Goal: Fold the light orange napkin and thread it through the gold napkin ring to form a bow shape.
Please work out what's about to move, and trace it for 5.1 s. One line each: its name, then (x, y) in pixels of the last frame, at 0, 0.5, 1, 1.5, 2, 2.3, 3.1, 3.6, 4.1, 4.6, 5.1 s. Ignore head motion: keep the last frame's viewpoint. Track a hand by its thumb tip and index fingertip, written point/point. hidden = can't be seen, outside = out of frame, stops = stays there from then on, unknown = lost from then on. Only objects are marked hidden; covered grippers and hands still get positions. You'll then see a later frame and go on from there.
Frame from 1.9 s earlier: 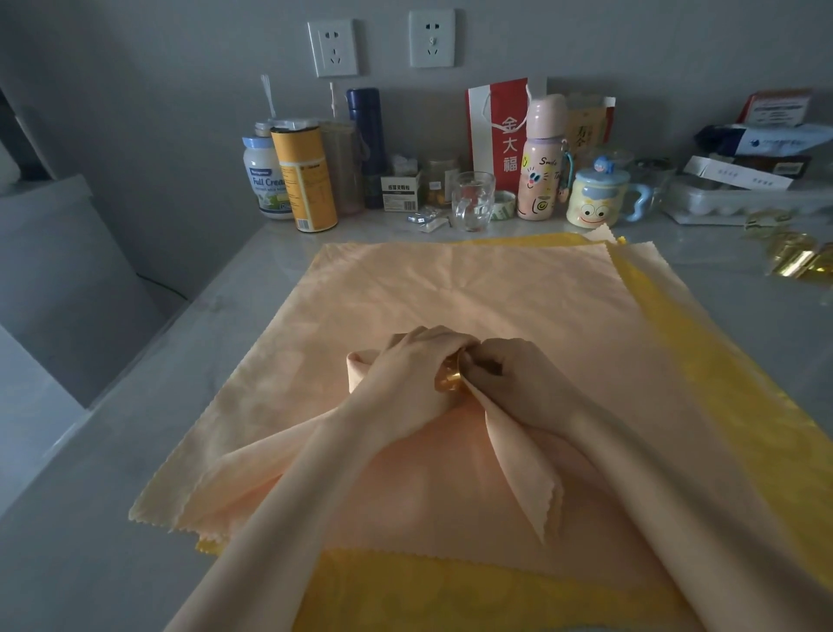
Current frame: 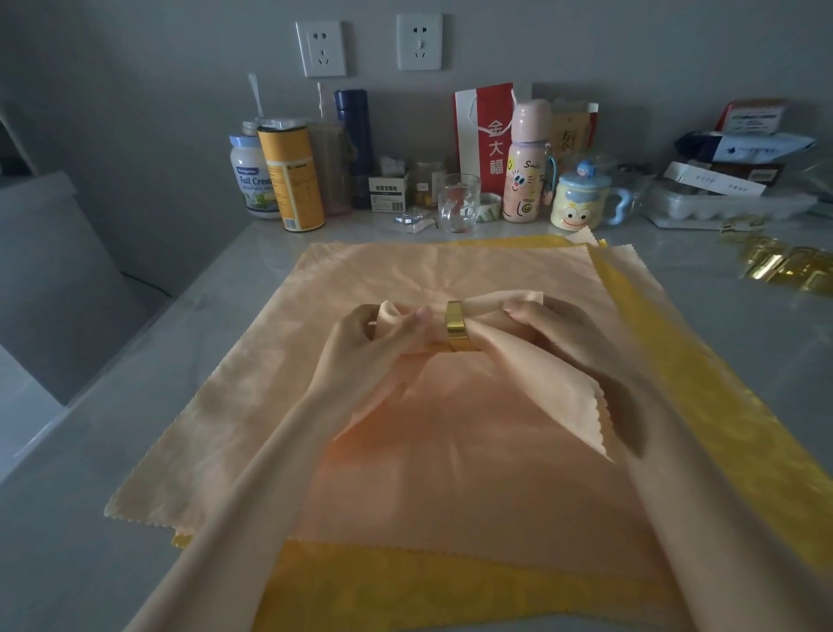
light orange napkin: (479, 328) (461, 338) (443, 355) (451, 364) (451, 360) (444, 361) (437, 363) (458, 363) (462, 352) (429, 360) (427, 361)
gold napkin ring: (456, 322) (444, 335) (462, 348) (478, 364) (479, 361) (472, 356) (460, 359) (443, 354) (444, 344) stops
left hand: (426, 306)/(414, 320) (426, 326)/(438, 352) (416, 340)/(419, 342) (424, 345)/(428, 349) (419, 345)/(427, 349) (418, 350)/(426, 354) (432, 363)/(433, 363) (409, 308)/(412, 350) (387, 306)/(407, 346) (415, 320)/(417, 352) (404, 319)/(413, 349)
right hand: (499, 302)/(490, 315) (483, 334)/(482, 314) (482, 350)/(480, 327) (484, 331)/(466, 323) (457, 389)/(463, 331) (444, 370)/(455, 332) (445, 383)/(450, 350) (459, 341)/(465, 339) (488, 316)/(516, 320) (466, 351)/(478, 374) (465, 352)/(466, 376)

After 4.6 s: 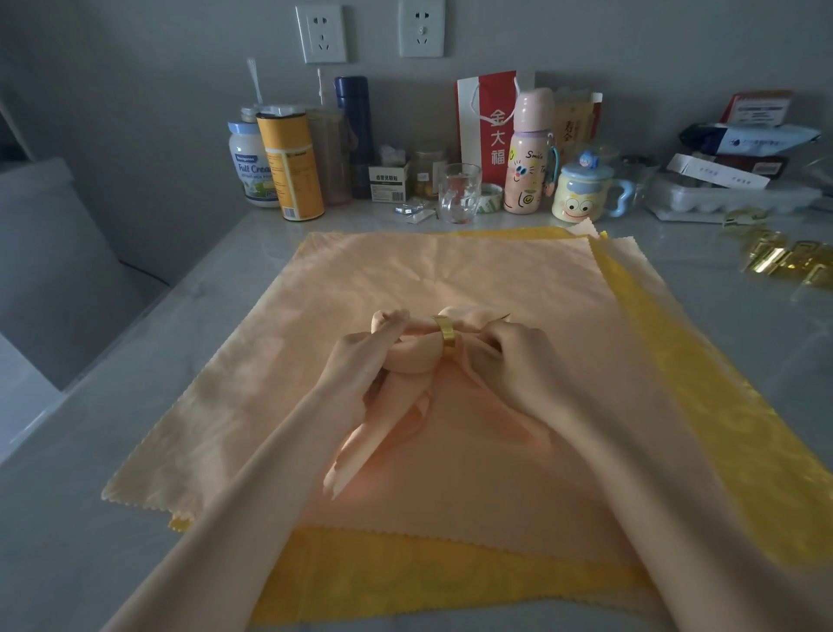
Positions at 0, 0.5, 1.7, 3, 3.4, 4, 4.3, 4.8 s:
light orange napkin: (427, 349) (424, 350) (437, 335) (424, 321) (419, 328) (411, 337) (348, 336) (225, 240)
gold napkin ring: (446, 332) (442, 337) (461, 323) (443, 304) (438, 312) (432, 324) (328, 327) (240, 234)
left hand: (413, 309)/(415, 342) (402, 308)/(410, 339) (429, 319)/(440, 315) (419, 288)/(441, 303) unknown
right hand: (464, 341)/(476, 364) (463, 342)/(464, 366) (440, 350)/(463, 333) (482, 291)/(475, 295) unknown

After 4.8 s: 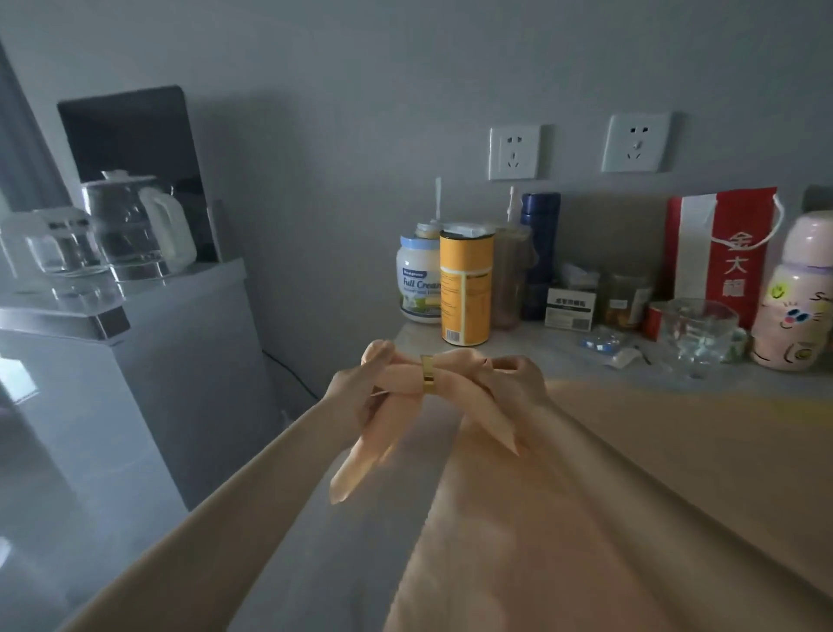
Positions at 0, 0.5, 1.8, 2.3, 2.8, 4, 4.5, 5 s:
light orange napkin: (411, 382) (437, 340) stops
gold napkin ring: (427, 374) (451, 337) (457, 344) stops
light orange napkin: (612, 528) (612, 528) (567, 505) (605, 540) (654, 585) outside (646, 624) (656, 620)
left hand: (398, 346)/(403, 374) (415, 354)/(394, 347) unknown
right hand: (471, 359)/(489, 359) (501, 334)/(526, 325) outside unknown

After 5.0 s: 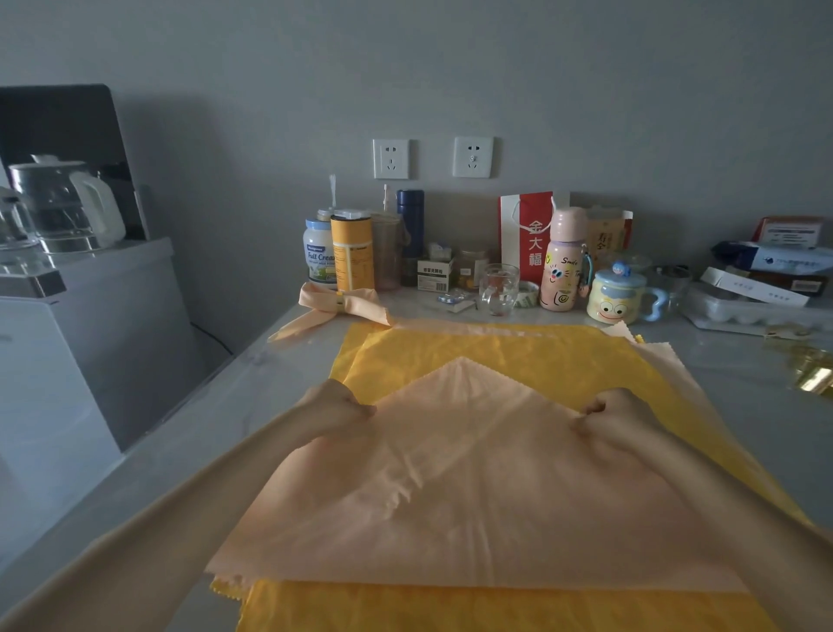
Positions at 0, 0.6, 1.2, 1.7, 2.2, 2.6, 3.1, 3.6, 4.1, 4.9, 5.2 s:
light orange napkin: (469, 480) (468, 477) (456, 446) (452, 457) (452, 457) (452, 457) (452, 457) (452, 457) (468, 487) (464, 485) (464, 482)
left hand: (371, 405)/(353, 422) (346, 407)/(354, 415) (457, 508)/(438, 453) (255, 502)/(224, 450) (177, 446)/(158, 392) (479, 526)/(486, 470) (539, 583)/(494, 474) (470, 435)/(460, 392) (430, 392)/(410, 371) (438, 374)/(433, 373) (428, 368)/(437, 363)
right hand: (568, 420)/(585, 425) (567, 416)/(590, 424) (441, 468)/(434, 432) (437, 479)/(427, 434) (429, 472)/(422, 432) (491, 532)/(479, 477) (623, 563)/(599, 480) (570, 451)/(570, 389) (497, 398)/(517, 381) (496, 376)/(501, 381) (504, 381)/(492, 374)

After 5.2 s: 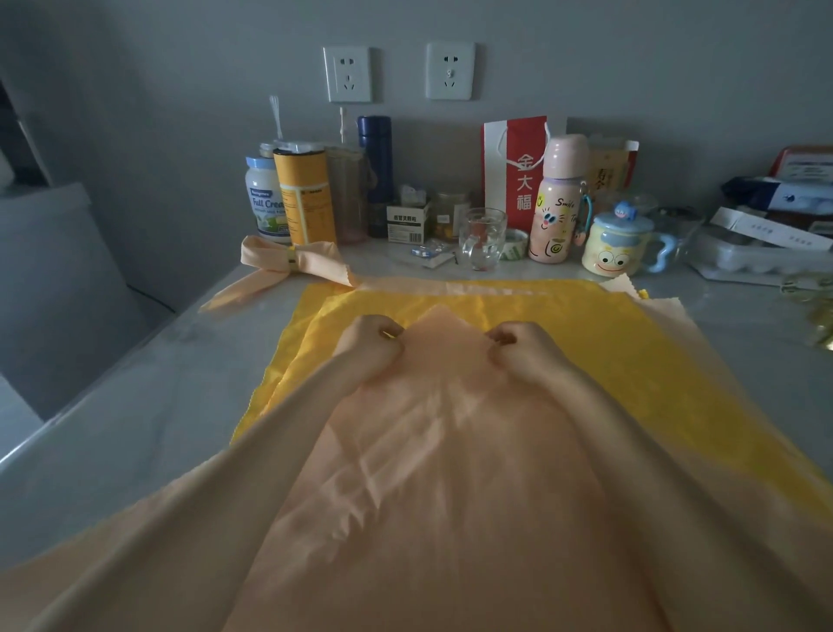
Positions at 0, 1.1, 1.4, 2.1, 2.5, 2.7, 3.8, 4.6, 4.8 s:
light orange napkin: (442, 469) (456, 491) (452, 498) (447, 499) (448, 499) (445, 500) (450, 508) (453, 514) (447, 517)
left hand: (396, 338)/(407, 331) (421, 359)/(415, 345) (416, 354)/(420, 338) (435, 362)/(428, 345) (431, 362)/(422, 361) (424, 361)/(419, 359) (440, 378)/(434, 369) (443, 400)/(434, 392) (439, 402)/(427, 405)
right hand: (488, 350)/(474, 341) (457, 368)/(460, 358) (465, 352)/(462, 350) (453, 357)/(455, 358) (449, 368)/(457, 364) (445, 370)/(460, 363) (426, 382)/(455, 381) (447, 373)/(467, 386) (434, 370)/(437, 356)

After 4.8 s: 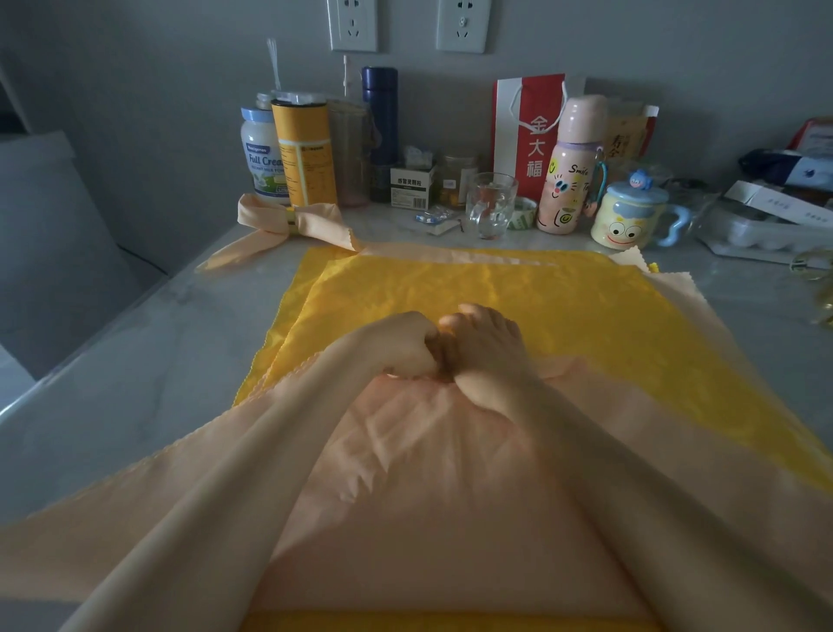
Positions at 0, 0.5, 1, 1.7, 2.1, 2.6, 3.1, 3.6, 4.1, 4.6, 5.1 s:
light orange napkin: (449, 485) (471, 466) (466, 472) (462, 483) (464, 483) (467, 484) (464, 498) (458, 504) (452, 504) (465, 500) (466, 517)
left hand: (445, 372)/(434, 375) (435, 358)/(435, 359) (433, 344)/(435, 337) (437, 369)/(432, 365) (440, 375)/(415, 366) (431, 374)/(424, 363) (458, 367)/(436, 373) (445, 408)/(428, 403) (458, 422)/(437, 422) (426, 416)/(419, 397) (448, 425)/(413, 428)
right hand: (440, 340)/(444, 326) (538, 328)/(558, 315) (503, 362)/(487, 351) (485, 379)/(483, 374) (463, 376)/(474, 341) (478, 376)/(468, 371) (490, 419)/(484, 407) (450, 396)/(435, 391) (468, 411)/(470, 360) (518, 415)/(505, 401) (535, 451)/(536, 446)

